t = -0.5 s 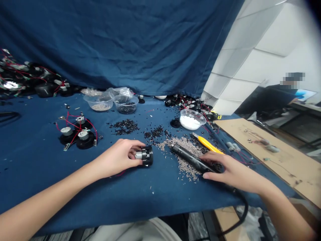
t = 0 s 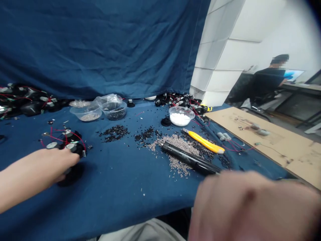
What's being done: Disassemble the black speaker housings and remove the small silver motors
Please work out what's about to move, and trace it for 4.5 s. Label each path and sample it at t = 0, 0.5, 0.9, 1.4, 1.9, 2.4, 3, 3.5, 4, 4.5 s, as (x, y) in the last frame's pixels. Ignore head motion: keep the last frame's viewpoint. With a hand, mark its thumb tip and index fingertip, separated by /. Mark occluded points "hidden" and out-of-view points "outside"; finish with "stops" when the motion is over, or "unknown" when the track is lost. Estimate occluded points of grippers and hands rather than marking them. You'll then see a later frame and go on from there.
black speaker housing with motor and wires: (70, 173) (58, 171) (47, 170) (47, 170) (47, 170) (47, 170) (47, 170) (47, 170) hidden hidden
black round housing disc: (166, 121) (166, 121) (166, 121) (162, 121) (159, 117) (126, 158) (105, 162) (102, 159) stops
left hand: (65, 169)/(65, 169) (107, 159)/(107, 158) (125, 154)/(129, 149) (127, 154)/(130, 150) (128, 154)/(132, 142) (136, 170)/(133, 158) (114, 168)/(113, 163) (157, 129)/(156, 130) (186, 118)/(185, 116) (183, 117)/(181, 114)

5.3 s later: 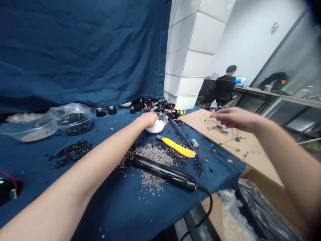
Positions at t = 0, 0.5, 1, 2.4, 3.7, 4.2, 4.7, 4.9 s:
small silver motor with wires: hidden hidden hidden hidden (230, 122) (201, 109) (213, 140) (197, 140)
small silver motor with wires: (225, 131) (225, 131) hidden (204, 147) stops
left hand: (156, 125)/(155, 122) (156, 125)/(154, 122) (156, 126)/(154, 122) (155, 126)/(154, 123) (156, 116)/(154, 115) (156, 121)/(154, 120) (164, 122)/(163, 120) (161, 119)/(160, 116)
right hand: (211, 118)/(209, 119) (249, 113)/(249, 111) unknown

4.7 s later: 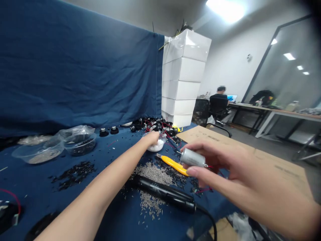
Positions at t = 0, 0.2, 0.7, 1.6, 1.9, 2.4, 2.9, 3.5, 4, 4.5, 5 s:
small silver motor with wires: (193, 159) (183, 159) (134, 226) outside outside outside outside outside outside outside outside
left hand: (163, 141)/(162, 138) (160, 138)/(159, 136) (113, 230)/(102, 233) outside outside outside outside (92, 220)/(101, 216) (94, 235)/outside outside outside
right hand: (186, 167)/(182, 155) (179, 168)/(175, 158) outside/(134, 229) outside outside outside outside outside outside (103, 212)/(107, 214) (99, 210)/(104, 210)

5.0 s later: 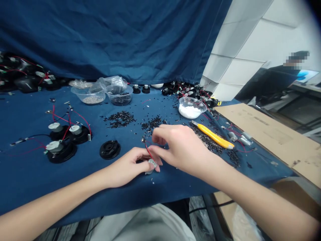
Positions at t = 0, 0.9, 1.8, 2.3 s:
small silver motor with wires: (151, 165) (148, 168) (147, 170) (147, 171)
left hand: (156, 165)/(160, 168) (142, 146)/(142, 146) (146, 144)/(153, 145) (148, 142)/(153, 145)
right hand: (153, 146)/(159, 147) (147, 148)/(145, 159) (145, 149)/(144, 161) (147, 150)/(141, 159)

